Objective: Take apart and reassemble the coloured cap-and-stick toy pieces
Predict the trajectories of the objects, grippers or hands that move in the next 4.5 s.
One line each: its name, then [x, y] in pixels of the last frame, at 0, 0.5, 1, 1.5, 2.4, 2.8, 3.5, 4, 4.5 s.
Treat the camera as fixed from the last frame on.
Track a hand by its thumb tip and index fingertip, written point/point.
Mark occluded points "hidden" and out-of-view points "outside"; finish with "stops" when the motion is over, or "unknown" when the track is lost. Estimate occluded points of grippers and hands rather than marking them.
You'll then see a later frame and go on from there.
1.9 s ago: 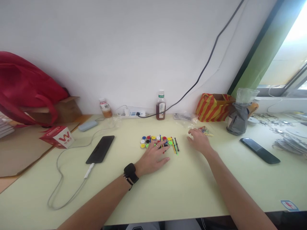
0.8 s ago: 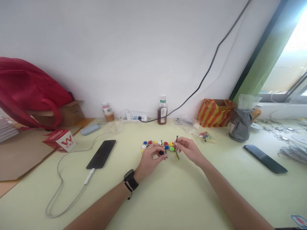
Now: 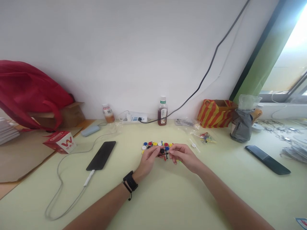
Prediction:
black cap: [162, 151] [163, 152] [165, 154] [169, 157] [165, 151] stops
black stick: [165, 154] [162, 154] [160, 157] [169, 161] [165, 149] [166, 152] stops
left hand: [161, 149]/[166, 148] [167, 155]/[168, 150] [167, 156]/[169, 153] [169, 160]/[171, 156] [165, 153]/[164, 149] stops
right hand: [170, 151]/[170, 154] [168, 153]/[168, 153] [170, 150]/[168, 149] [171, 149]/[169, 146] [173, 146]/[178, 158] [169, 152]/[165, 145] [169, 150]/[171, 154] [171, 151]/[169, 138] [168, 152]/[168, 150]

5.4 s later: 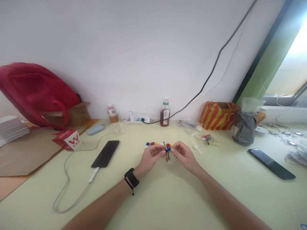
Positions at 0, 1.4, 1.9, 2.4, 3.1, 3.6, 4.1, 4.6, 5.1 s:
black cap: [166, 150] [166, 150] [167, 151] [175, 149] hidden hidden hidden [194, 146] [194, 146]
black stick: [166, 151] [166, 152] [168, 153] [175, 148] [193, 144] [193, 144] stops
blue cap: [169, 149] [169, 149] [169, 149] [169, 149] [169, 149] [170, 157] [172, 166] [168, 161] [168, 160]
left hand: [167, 152]/[166, 149] [167, 153]/[166, 149] [168, 154]/[167, 150] [166, 149]/[168, 151] [172, 165]/[174, 154] [174, 167]/[178, 157] [174, 169]/[178, 167] [172, 165]/[174, 161] [172, 163]/[172, 160]
right hand: [172, 149]/[174, 152] [171, 151]/[169, 145] [169, 154]/[167, 152] [176, 149]/[178, 154] [195, 147]/[196, 149] [192, 142]/[192, 149] [186, 141]/[193, 148] [180, 153]/[181, 151] [182, 153]/[180, 151]

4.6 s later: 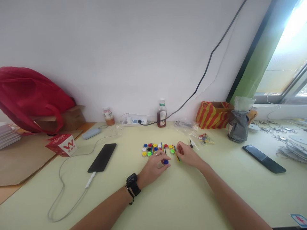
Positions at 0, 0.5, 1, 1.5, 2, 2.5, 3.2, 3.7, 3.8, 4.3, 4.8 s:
blue cap: [166, 162] [166, 161] [167, 162] [167, 162] [167, 162] [163, 154] [164, 153] [165, 156] [166, 157] [167, 155] [165, 151]
blue stick: [176, 152] [176, 151] [173, 144] [174, 143] [174, 143] [174, 142] [162, 155] [162, 159] [163, 159] [169, 159] [166, 151]
left hand: [170, 165]/[172, 162] [170, 164]/[170, 161] [171, 165]/[170, 163] [171, 165]/[171, 163] [171, 165]/[171, 163] [169, 160]/[167, 153] [167, 157]/[167, 153] [168, 160]/[167, 158] [168, 160]/[167, 159] [168, 158]/[167, 153] [164, 154]/[163, 149]
right hand: [177, 153]/[178, 151] [179, 154]/[177, 152] [178, 146]/[174, 146] [175, 148]/[170, 148] [176, 149]/[171, 149] [178, 144]/[174, 143] [167, 154]/[168, 153] [168, 155]/[168, 151] [168, 154]/[167, 151] [170, 148]/[169, 142] [172, 147]/[179, 160]

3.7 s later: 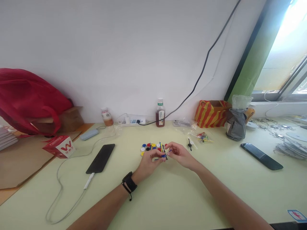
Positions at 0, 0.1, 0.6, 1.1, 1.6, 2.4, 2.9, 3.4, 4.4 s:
blue stick: [160, 158] [161, 159] [167, 159] [163, 151] [164, 152] [163, 153] [163, 153] [163, 152] [187, 143]
left hand: [166, 160]/[165, 157] [166, 160]/[165, 158] [166, 158]/[165, 153] [163, 154]/[162, 149] [164, 155]/[163, 150] [162, 153]/[162, 150] [162, 153]/[162, 150] [163, 154]/[163, 150] [168, 168]/[169, 160]
right hand: [166, 154]/[166, 151] [166, 154]/[166, 151] [168, 148]/[168, 142] [170, 147]/[177, 160] [166, 153]/[164, 149] [166, 152]/[167, 153] [168, 151]/[164, 152] [164, 155]/[163, 155] [188, 144]/[187, 144]

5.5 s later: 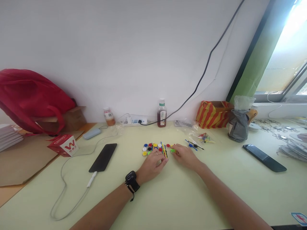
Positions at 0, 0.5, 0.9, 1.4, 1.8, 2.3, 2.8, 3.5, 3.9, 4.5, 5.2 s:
red cap: [168, 146] [170, 148] [168, 149] [162, 151] [161, 151] [163, 151] [162, 152] [162, 154] stops
green stick: hidden hidden [174, 150] [171, 152] [169, 154] [167, 152] [175, 139] hidden hidden hidden hidden
left hand: [167, 159]/[164, 167] [167, 158]/[166, 165] [166, 155]/[167, 149] [164, 152]/[164, 148] [160, 147]/[165, 147] [167, 157]/[166, 152] [164, 152]/[164, 149] [165, 154]/[165, 152] stops
right hand: [175, 153]/[171, 151] [172, 151]/[169, 149] [170, 150]/[170, 151] [173, 145]/[168, 148] [171, 148]/[169, 147] [168, 151]/[167, 151] [181, 139]/[180, 139] [179, 150]/[177, 152] [182, 151]/[182, 152] [179, 148]/[184, 151] [177, 150]/[173, 147]

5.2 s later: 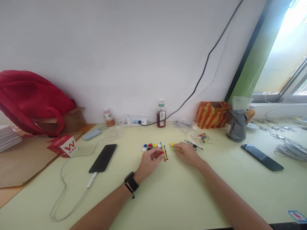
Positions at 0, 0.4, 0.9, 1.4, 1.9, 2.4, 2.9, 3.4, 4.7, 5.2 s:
red stick: [175, 148] [174, 144] [163, 150] [163, 153] [159, 156] [159, 153] [160, 157] [167, 158] [165, 155] [165, 153]
right hand: [176, 150]/[172, 147] [173, 149]/[173, 145] [169, 150]/[165, 149] [167, 154]/[166, 154] [168, 154]/[167, 153] [166, 152]/[163, 152] [168, 150]/[167, 148] [170, 147]/[169, 143] [170, 151]/[167, 140] [167, 152]/[167, 153]

